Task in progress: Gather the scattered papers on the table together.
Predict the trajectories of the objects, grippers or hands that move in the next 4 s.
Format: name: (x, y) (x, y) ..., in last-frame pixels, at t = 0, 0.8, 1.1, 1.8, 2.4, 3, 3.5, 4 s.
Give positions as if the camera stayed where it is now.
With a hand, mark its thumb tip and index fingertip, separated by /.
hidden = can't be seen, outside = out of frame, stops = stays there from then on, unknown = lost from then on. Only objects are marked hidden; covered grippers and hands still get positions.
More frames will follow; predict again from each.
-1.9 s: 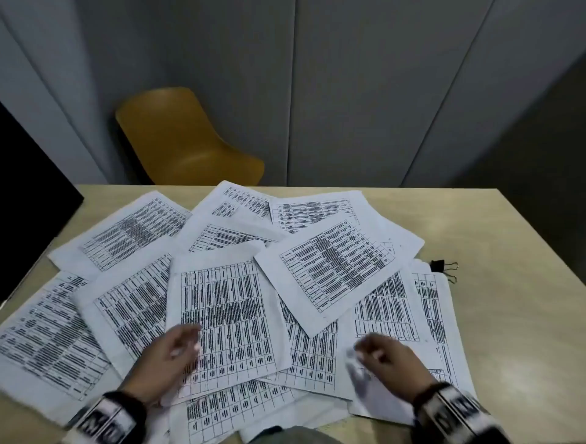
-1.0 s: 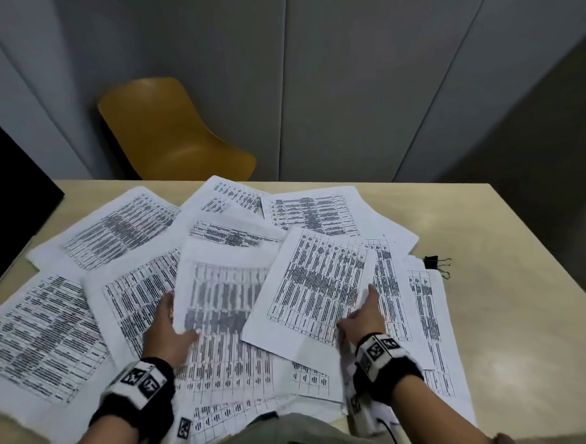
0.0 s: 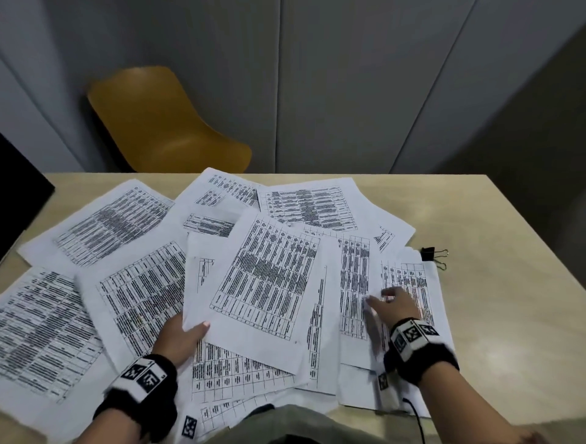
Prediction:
stack of printed papers: (264, 284) (288, 292) (299, 292) (294, 299) (300, 297) (307, 300) (294, 308) (278, 310)
printed sheet: (238, 362) (255, 367) (261, 372) (257, 383) (265, 392) hidden hidden hidden
printed sheet: (145, 295) (145, 295) (160, 300) (116, 290) (173, 309) (183, 301) (187, 313) hidden
bunch of printed sheets: (46, 334) (46, 334) (46, 334) (74, 375) (113, 318) stops
left hand: (207, 323)/(204, 313) (238, 323)/(236, 308) (196, 308)/(156, 293) (205, 324)/(193, 298) (201, 336)/(190, 312) (191, 316)/(179, 310) (191, 307)/(193, 303) (214, 333)/(192, 329)
right hand: (365, 297)/(381, 295) (331, 281)/(335, 306) (326, 319)/(338, 314) (317, 328)/(332, 325) (325, 327)/(332, 329) (332, 333)/(347, 338) (327, 335)/(336, 331) (309, 337)/(316, 331)

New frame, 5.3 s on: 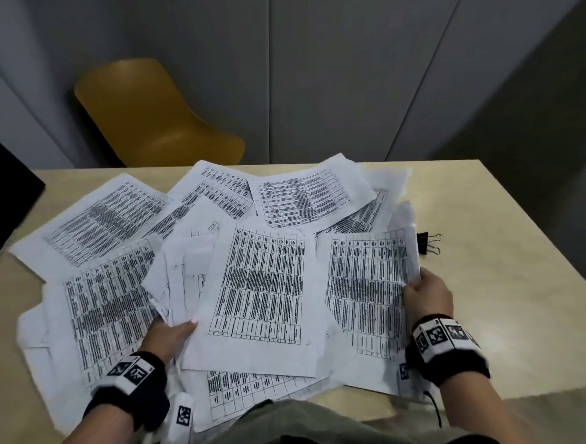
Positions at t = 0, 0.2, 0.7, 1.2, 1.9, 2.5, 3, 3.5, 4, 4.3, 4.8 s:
stack of printed papers: (258, 293) (261, 291) (265, 293) (246, 349) (249, 305) (235, 294) (240, 299) (242, 299) (243, 301) (245, 303) (246, 306)
bunch of printed sheets: (366, 293) (376, 287) (426, 251) (294, 224) hidden hidden hidden hidden hidden hidden hidden
bunch of printed sheets: (305, 196) (305, 196) (305, 196) (305, 196) (305, 196) (320, 214) (327, 242) (334, 252) (350, 279) (343, 283) (353, 277)
right hand: (412, 286)/(406, 279) (423, 276)/(420, 267) (479, 255)/(467, 227) (352, 222)/(352, 224) (327, 257)/(328, 248) (329, 276)/(324, 264) (339, 262)/(381, 238) (355, 269)/(363, 273) (373, 285)/(395, 277) (363, 295)/(372, 291) (380, 290)/(385, 277)

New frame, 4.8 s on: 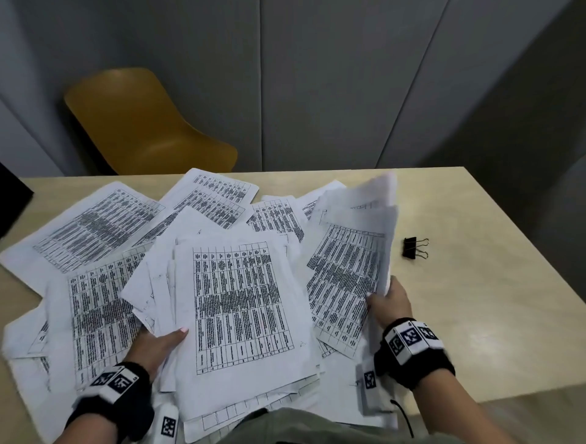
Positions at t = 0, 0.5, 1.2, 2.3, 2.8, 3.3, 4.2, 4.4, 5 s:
stack of printed papers: (238, 313) (239, 312) (238, 319) (249, 322) (238, 321) (224, 315) stops
bunch of printed sheets: (343, 282) (377, 221) (286, 250) (261, 325) hidden hidden hidden hidden hidden
bunch of printed sheets: (319, 197) (319, 197) (319, 197) (319, 197) (319, 197) (319, 197) (319, 197) (319, 197) (320, 220)
left hand: (189, 330)/(176, 321) (191, 326)/(175, 330) (193, 330)/(182, 318) (187, 325)/(174, 322) (193, 324)/(165, 331) (174, 332)/(171, 343) (174, 333)/(159, 355) (175, 332)/(165, 344) (180, 333)/(177, 333)
right hand: (370, 294)/(375, 282) (420, 250)/(424, 226) (322, 264)/(326, 253) (303, 305)/(309, 302) (305, 285)/(315, 287) (299, 293)/(314, 287) (297, 289)/(299, 289) (307, 276)/(314, 283) (321, 267)/(332, 267)

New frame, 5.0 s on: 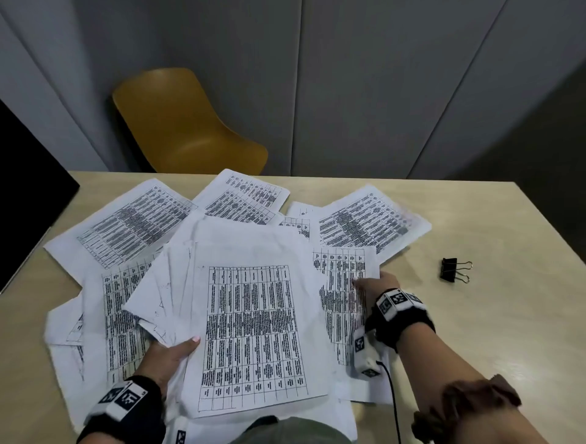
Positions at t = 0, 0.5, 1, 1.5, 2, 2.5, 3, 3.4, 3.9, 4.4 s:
stack of printed papers: (252, 325) (258, 326) (259, 329) (257, 324) (258, 333) (238, 327) (280, 324) (278, 322) (274, 319) (284, 299)
bunch of printed sheets: (362, 243) (383, 253) (422, 235) (479, 171) (435, 192) (346, 271) (336, 270) hidden hidden hidden
left hand: (205, 339)/(202, 338) (210, 335)/(198, 340) (211, 338)/(195, 337) (213, 336)/(196, 336) (210, 338)/(200, 330) (223, 337)/(204, 334) (195, 310)/(197, 318) (213, 341)/(199, 342) (219, 338)/(197, 333) (224, 328)/(215, 344)
right hand: (350, 283)/(361, 282) (373, 292)/(379, 294) (424, 264)/(426, 264) (471, 200)/(473, 216) (428, 226)/(432, 230) (350, 295)/(363, 291) (354, 303)/(355, 298) (379, 289)/(376, 292) (341, 315)/(344, 312) (376, 275)/(384, 269)

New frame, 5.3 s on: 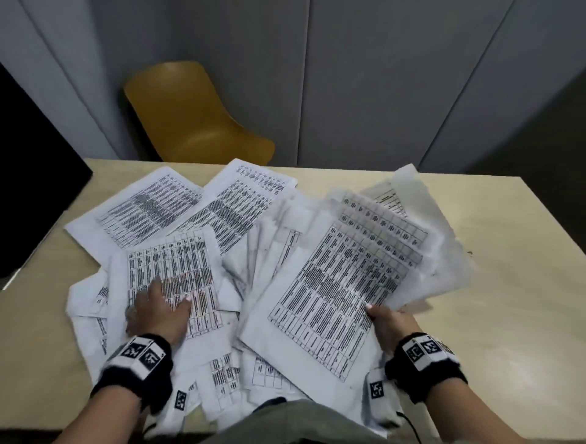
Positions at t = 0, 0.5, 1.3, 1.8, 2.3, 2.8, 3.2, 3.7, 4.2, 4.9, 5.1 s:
stack of printed papers: (334, 298) (332, 298) (330, 298) (329, 299) (327, 300) (326, 299) (325, 302) (357, 291) (317, 308) (318, 297) (318, 296)
bunch of printed sheets: (172, 288) (184, 306) (188, 305) (188, 305) (195, 317) (196, 316) (178, 311) (243, 280) (314, 310) hidden hidden
printed sheet: (142, 212) (142, 212) (142, 212) (185, 247) (195, 250) (200, 245) (185, 235) (258, 136) hidden hidden hidden
bunch of printed sheets: (87, 316) (94, 314) (93, 299) (93, 299) (93, 299) (93, 299) (93, 299) (93, 299) (93, 299) (173, 315) (173, 314)
left hand: (187, 297)/(158, 279) (182, 313)/(135, 293) (181, 268)/(160, 256) (167, 281)/(138, 265) (189, 289)/(139, 262) (183, 318)/(178, 310) (145, 297)/(134, 287) (195, 230)/(193, 216) (252, 316)/(245, 299) (163, 311)/(89, 312) (170, 317)/(150, 317)
right hand: (358, 305)/(367, 308) (363, 305)/(374, 320) (362, 304)/(380, 316) unknown

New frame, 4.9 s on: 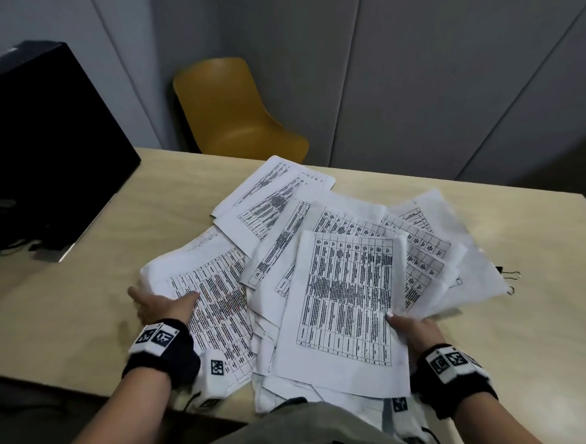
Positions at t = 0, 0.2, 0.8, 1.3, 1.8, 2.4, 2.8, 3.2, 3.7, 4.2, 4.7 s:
stack of printed papers: (346, 300) (347, 300) (343, 303) (370, 306) (331, 316) (364, 281) (367, 273) (367, 277) (365, 280) stops
bunch of printed sheets: (209, 302) (209, 301) (169, 262) (296, 276) (333, 320) hidden hidden hidden hidden hidden hidden
bunch of printed sheets: (267, 200) (267, 200) (267, 200) (267, 200) (267, 200) (270, 196) (274, 187) (277, 191) (276, 218) (276, 217) (276, 245)
left hand: (197, 296)/(132, 290) (202, 303)/(184, 300) (119, 231)/(118, 232) (252, 237)/(253, 233) (284, 299)/(281, 287) (264, 246)/(252, 221) (264, 293)/(264, 266) (270, 234)/(250, 216) (250, 265)/(229, 238) (241, 255)/(248, 249) (269, 294)/(260, 288)
right hand: (381, 317)/(390, 323) (383, 318)/(390, 323) (385, 318)/(391, 316) (383, 317)/(393, 317) (372, 316)/(384, 321) (402, 294)/(404, 312) (409, 288)/(408, 301) (403, 289)/(403, 303) (399, 295)/(399, 308) (403, 303)/(401, 300) (401, 297)/(401, 302)

